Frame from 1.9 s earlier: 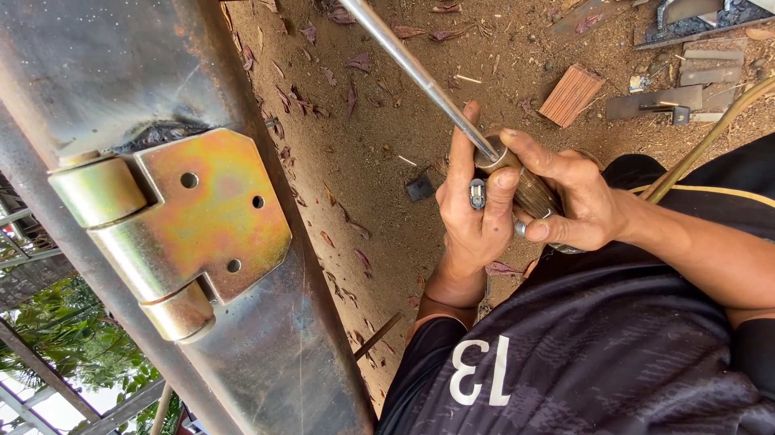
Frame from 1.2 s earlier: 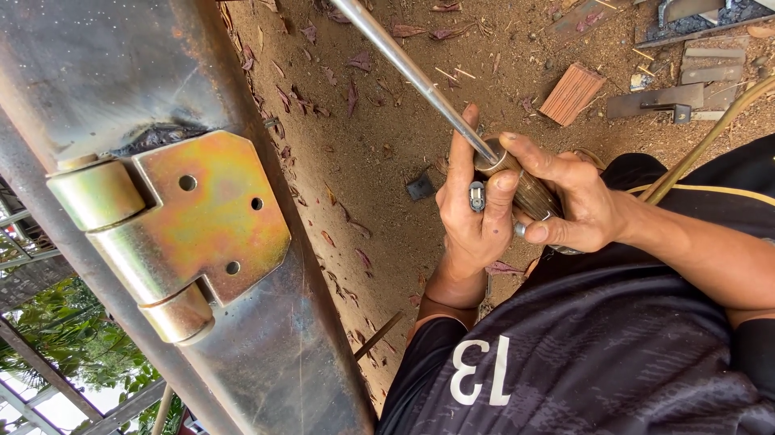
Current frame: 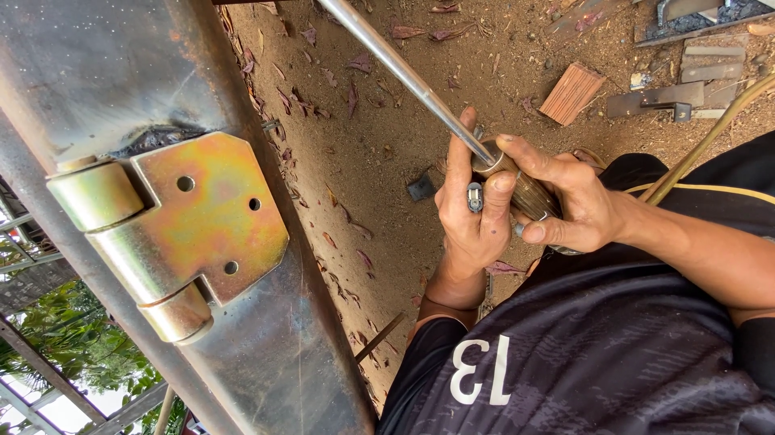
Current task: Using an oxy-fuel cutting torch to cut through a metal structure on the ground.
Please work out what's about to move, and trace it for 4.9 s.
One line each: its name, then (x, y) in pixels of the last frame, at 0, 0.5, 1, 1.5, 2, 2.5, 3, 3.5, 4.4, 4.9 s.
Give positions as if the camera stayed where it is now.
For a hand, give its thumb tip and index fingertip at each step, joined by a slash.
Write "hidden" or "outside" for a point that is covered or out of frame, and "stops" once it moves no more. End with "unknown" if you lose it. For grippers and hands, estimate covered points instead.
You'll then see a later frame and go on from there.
oxy-fuel cutting torch with brass handle: (489, 158) (488, 161) (489, 162) (488, 163) (488, 155) (507, 133) (465, 148) (442, 164) (445, 165) (449, 160)
left hand: (497, 176)/(458, 118) (497, 176)/(459, 121) (495, 179)/(457, 122) (496, 178)/(457, 120) (497, 170)/(454, 111) (512, 154)/(471, 98) (474, 186)/(434, 148) (458, 197)/(416, 160) (463, 196)/(413, 161) (469, 189)/(420, 152)
right hand: (526, 238)/(496, 138) (524, 238)/(497, 141) (526, 242)/(497, 142) (524, 241)/(498, 144) (523, 236)/(497, 135) (569, 217)/(506, 110) (525, 196)/(465, 122) (489, 228)/(442, 145) (507, 221)/(453, 146) (509, 214)/(447, 142)

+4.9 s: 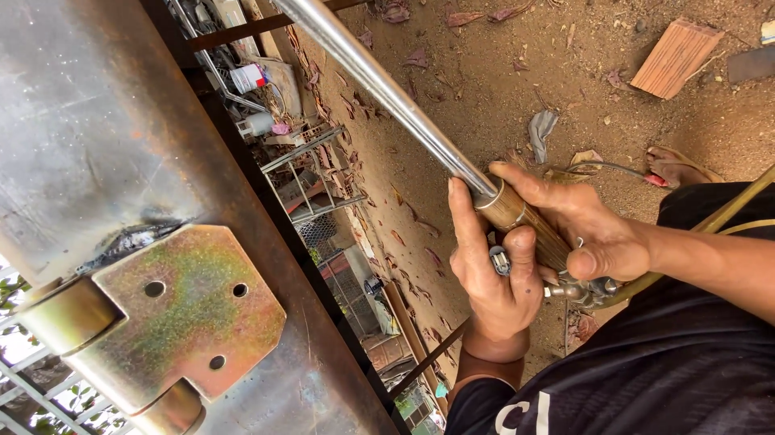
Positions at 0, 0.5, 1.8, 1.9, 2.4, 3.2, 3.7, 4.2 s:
oxy-fuel cutting torch with brass handle: (492, 196) (494, 188) (475, 174) (473, 174) (474, 169) (477, 175) stops
left hand: (519, 235)/(454, 188) (526, 229)/(455, 180) (506, 211)/(439, 168) (506, 211)/(439, 167) (505, 206)/(437, 163) (507, 212)/(443, 171) stops
right hand: (577, 269)/(493, 167) (588, 261)/(496, 163) (560, 243)/(475, 151) (559, 242)/(477, 150) (559, 237)/(474, 148) (558, 242)/(478, 152) stops

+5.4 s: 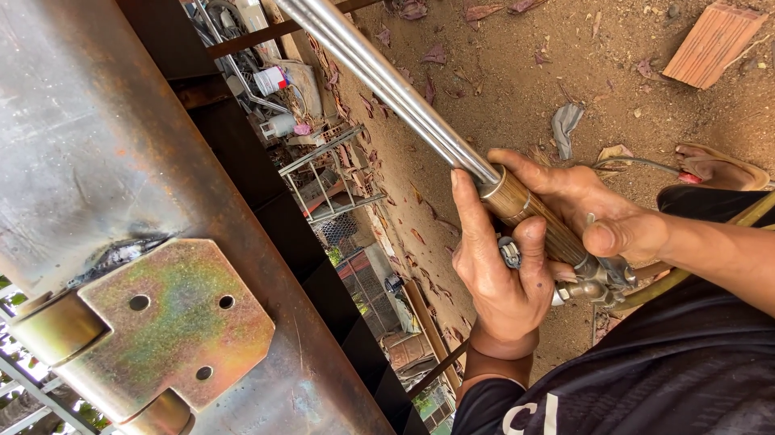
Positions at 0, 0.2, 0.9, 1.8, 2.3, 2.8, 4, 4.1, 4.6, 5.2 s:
oxy-fuel cutting torch with brass handle: (494, 182) (493, 184) (497, 189) (501, 192) (501, 193) (503, 196) (497, 197) (495, 196) (493, 192) (490, 190)
right hand: (598, 244)/(488, 159) (595, 245)/(488, 159) (593, 252)/(494, 164) (595, 257)/(499, 168) (594, 259)/(499, 170) (593, 261)/(500, 172) (583, 264)/(492, 172) (584, 262)/(490, 171) (582, 258)/(490, 169) (576, 257)/(487, 166)

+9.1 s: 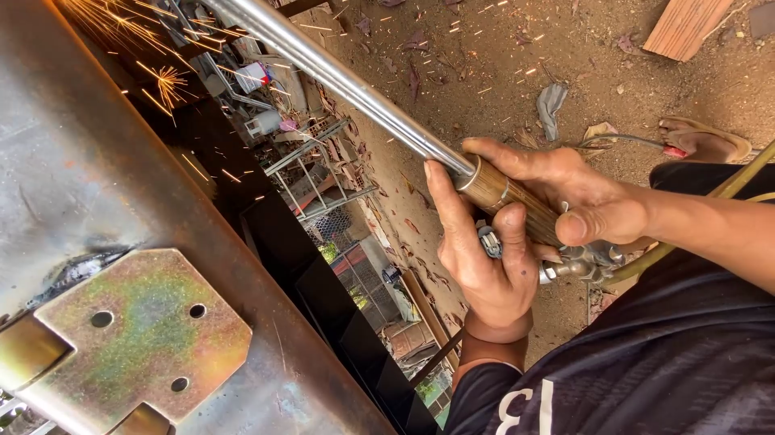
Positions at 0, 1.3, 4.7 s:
oxy-fuel cutting torch with brass handle: (470, 173) outside (507, 85)
left hand: (506, 215)/(432, 171) (626, 201)/(630, 199) unknown
right hand: (569, 233)/(463, 144) outside (555, 119)/(515, 110)

